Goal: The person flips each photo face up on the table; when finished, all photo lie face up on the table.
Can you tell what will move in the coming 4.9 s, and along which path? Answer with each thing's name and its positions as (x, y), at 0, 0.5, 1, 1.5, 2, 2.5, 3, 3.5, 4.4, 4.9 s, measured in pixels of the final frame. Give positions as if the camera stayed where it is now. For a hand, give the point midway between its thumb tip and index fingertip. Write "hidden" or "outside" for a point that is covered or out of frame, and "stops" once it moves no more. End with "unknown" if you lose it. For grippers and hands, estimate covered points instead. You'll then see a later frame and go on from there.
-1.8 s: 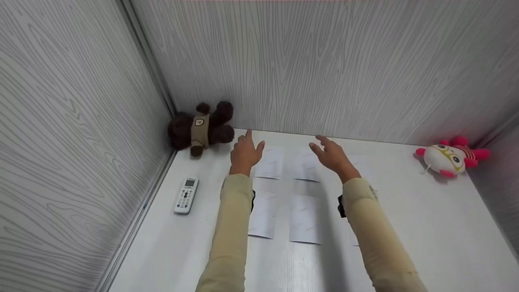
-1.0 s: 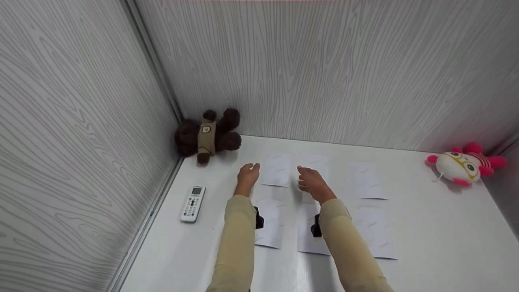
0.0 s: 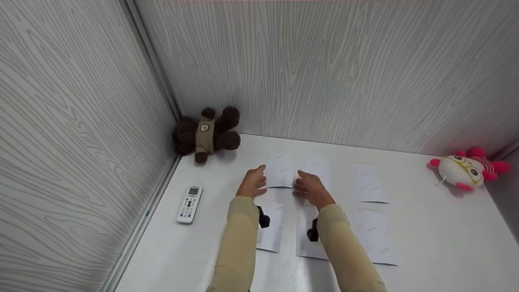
left hand: (258, 165) (260, 166) (263, 169) (264, 172) (259, 165) (261, 163) (253, 155) (263, 162) stops
right hand: (297, 170) (298, 170) (297, 171) (291, 171) (291, 168) (287, 167) (290, 159) (290, 158) (289, 163) (290, 162)

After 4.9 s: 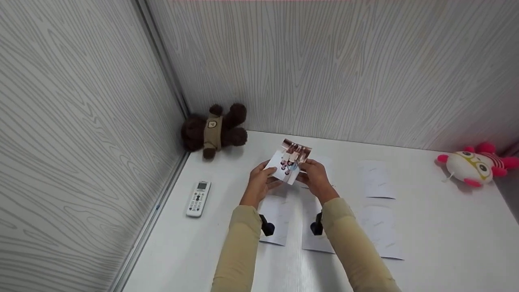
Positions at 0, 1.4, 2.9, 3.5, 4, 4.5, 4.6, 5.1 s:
family photo: (288, 162) (291, 166) (282, 164) (289, 160) (283, 162) (278, 164) stops
left hand: (272, 160) (266, 158) (270, 158) (270, 163) (264, 167) (261, 168) stops
right hand: (296, 158) (307, 156) (297, 163) (300, 162) (293, 166) (289, 169) stops

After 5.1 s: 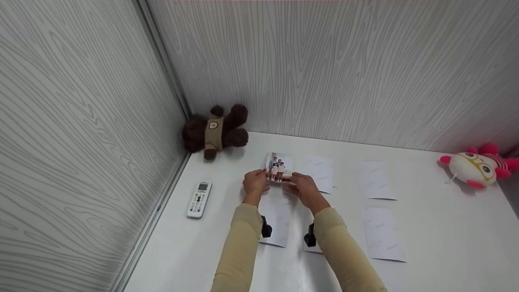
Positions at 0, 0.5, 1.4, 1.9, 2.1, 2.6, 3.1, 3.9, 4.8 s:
family photo: (318, 174) (318, 174) (318, 174) (318, 174) (318, 174) (318, 174) (322, 174) (324, 177) (329, 178)
left hand: (260, 168) (259, 172) (296, 161) (298, 162) (299, 163) (304, 167) (303, 165) (306, 174) (311, 170)
right hand: (288, 171) (293, 174) (339, 167) stops

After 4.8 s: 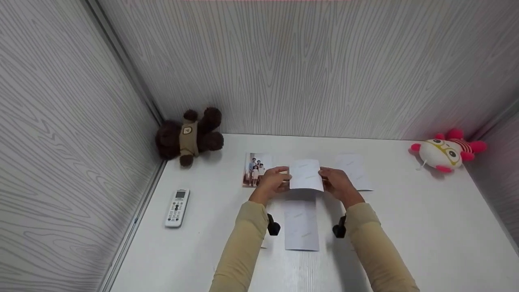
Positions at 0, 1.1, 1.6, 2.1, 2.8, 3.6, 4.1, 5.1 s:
family photo: (306, 174) (302, 164) (303, 166) (307, 174) (309, 163) (305, 168) (308, 173) (302, 167)
right hand: (316, 165) (320, 160) (317, 156) (313, 161) (317, 157) (321, 156) (319, 159) (317, 163)

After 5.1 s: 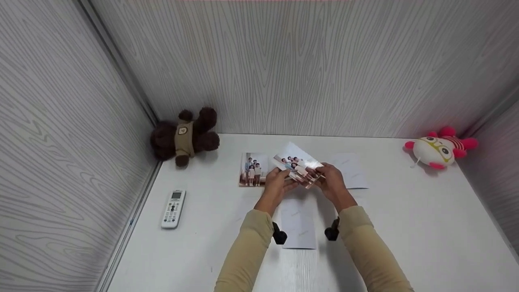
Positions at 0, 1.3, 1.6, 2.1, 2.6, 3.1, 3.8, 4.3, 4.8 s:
left hand: (286, 164) (284, 167) (283, 170) (279, 171) (278, 168) (278, 167) (287, 163) (309, 164) (321, 168)
right hand: (313, 162) (312, 164) (310, 167) (310, 170) (307, 169) (305, 169) (328, 160) (359, 157) (363, 163)

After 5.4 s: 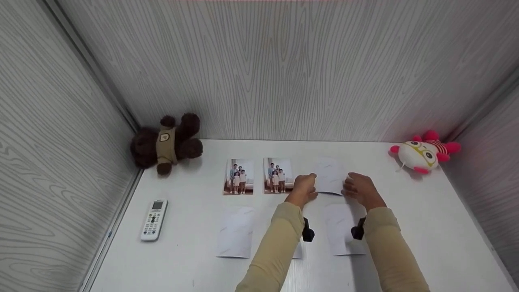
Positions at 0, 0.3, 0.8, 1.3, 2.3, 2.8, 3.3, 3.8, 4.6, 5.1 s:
portrait photo of a man: (329, 176) (328, 177) (329, 176) (322, 169) (316, 169) (311, 172) (314, 171) (315, 166) (317, 177) (318, 169)
left hand: (313, 174) (312, 178) (312, 180) (300, 168) (298, 160) (295, 162) (298, 167) (299, 170) (295, 168) (293, 162)
right hand: (346, 171) (344, 173) (337, 175) (332, 163) (332, 157) (322, 158) (323, 159) (325, 159) (330, 164) (329, 164)

